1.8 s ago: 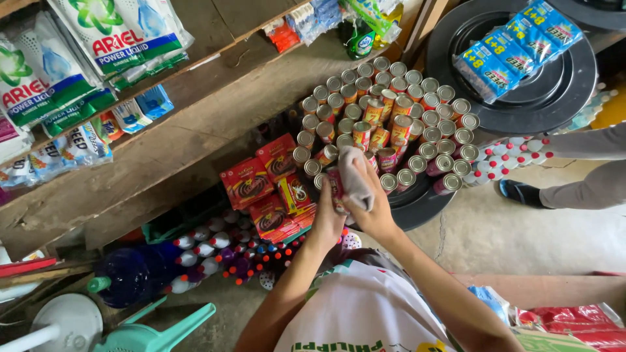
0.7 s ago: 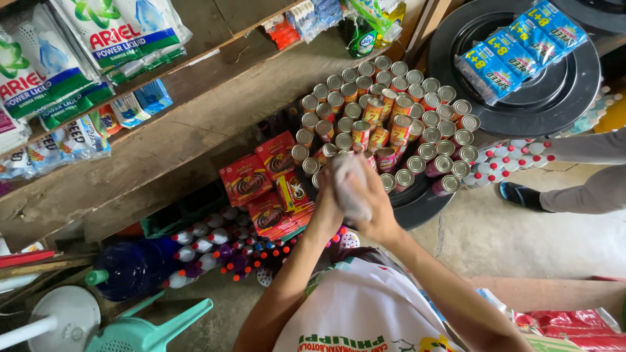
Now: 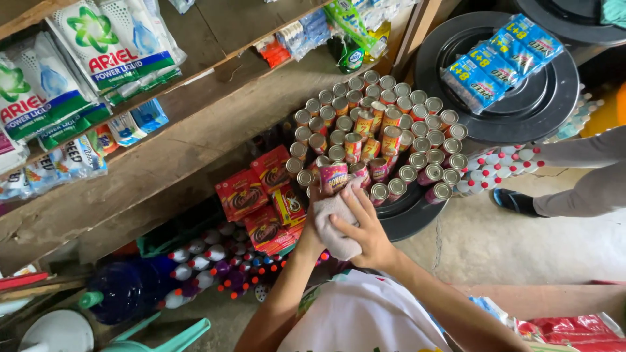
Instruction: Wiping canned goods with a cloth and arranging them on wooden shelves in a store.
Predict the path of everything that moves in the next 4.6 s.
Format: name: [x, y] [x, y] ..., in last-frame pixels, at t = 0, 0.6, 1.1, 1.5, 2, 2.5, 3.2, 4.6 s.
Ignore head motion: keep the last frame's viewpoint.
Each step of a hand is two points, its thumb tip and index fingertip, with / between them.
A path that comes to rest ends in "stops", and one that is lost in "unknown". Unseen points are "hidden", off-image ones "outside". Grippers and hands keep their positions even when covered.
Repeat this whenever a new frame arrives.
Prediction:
pink Bongga can: [334, 180] [332, 181] [330, 181] [325, 189] [324, 192] [347, 204] [316, 178] [340, 198]
pale gray cloth: [335, 225] [344, 201] [337, 209] [348, 184] [341, 199] [359, 182] [345, 199] [362, 180]
left hand: [334, 194]/[342, 181] [329, 189]/[343, 176] [329, 192]/[341, 181] [342, 202]/[326, 172] [337, 203]/[324, 174] [354, 223]/[346, 190] [308, 184]/[329, 174] [325, 188]/[341, 182]
right hand: [341, 237]/[335, 211] [341, 231]/[337, 196] [334, 232]/[331, 205] [353, 204]/[351, 171] [353, 213]/[337, 192] [351, 173]/[342, 172] [342, 222]/[338, 188] [349, 198]/[349, 171]

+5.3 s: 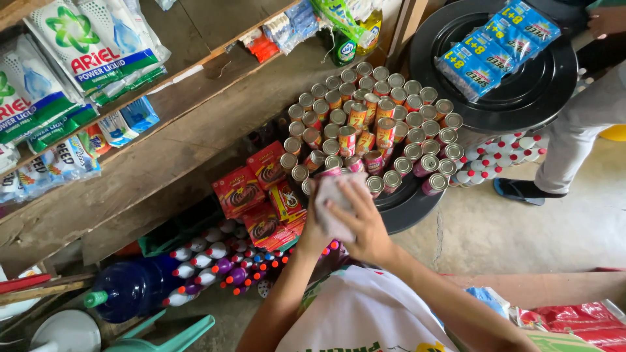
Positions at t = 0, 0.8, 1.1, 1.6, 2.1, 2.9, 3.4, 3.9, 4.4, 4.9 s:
pink Bongga can: [333, 179] [350, 194] [362, 200] [343, 197] [355, 214] [368, 207] [354, 199] [309, 193] [233, 188] [87, 153]
pale gray cloth: [338, 204] [367, 166] [353, 170] [360, 209] [366, 197] [377, 183] [406, 164] [398, 170] [398, 170] hidden
left hand: [319, 192]/[342, 180] [356, 192]/[356, 177] [371, 217]/[356, 184] [350, 210]/[334, 184] [361, 228]/[349, 200] [375, 223]/[361, 192] [354, 203]/[355, 182] [291, 196]/[320, 186] [215, 206]/[241, 181] [50, 190]/[98, 156]
right hand: [341, 225]/[334, 193] [361, 189]/[361, 166] [375, 170]/[357, 169] [359, 211]/[348, 207] [361, 219]/[358, 192] [380, 178]/[373, 180] [383, 176]/[390, 152] [311, 183]/[292, 168] [225, 194]/[212, 152] [119, 182]/[108, 149]

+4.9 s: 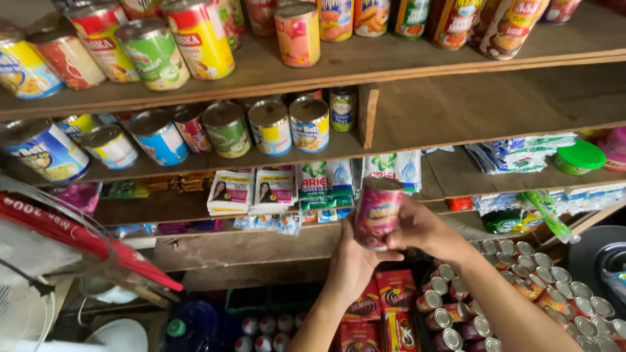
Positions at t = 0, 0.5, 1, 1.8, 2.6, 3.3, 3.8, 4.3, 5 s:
pink Bongga can: [378, 212] [303, 171] [269, 125] outside outside outside outside outside outside
left hand: [346, 222]/[386, 220] [286, 192]/[324, 191] [251, 147]/[294, 142] [242, 10]/[240, 4] outside outside outside outside [221, 2]/[219, 6]
right hand: [386, 244]/[376, 213] [314, 199]/[310, 156] [280, 149]/[278, 111] [259, 8]/outside outside outside outside outside outside

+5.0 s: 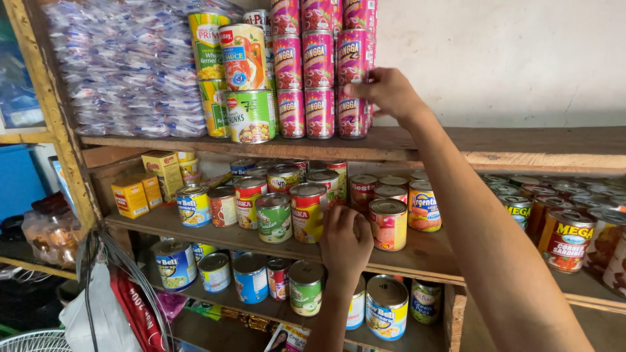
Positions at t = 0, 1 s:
left hand: [360, 217]/[357, 219] [373, 216]/[370, 222]
right hand: [347, 86]/[355, 87] [364, 116]/[365, 114]

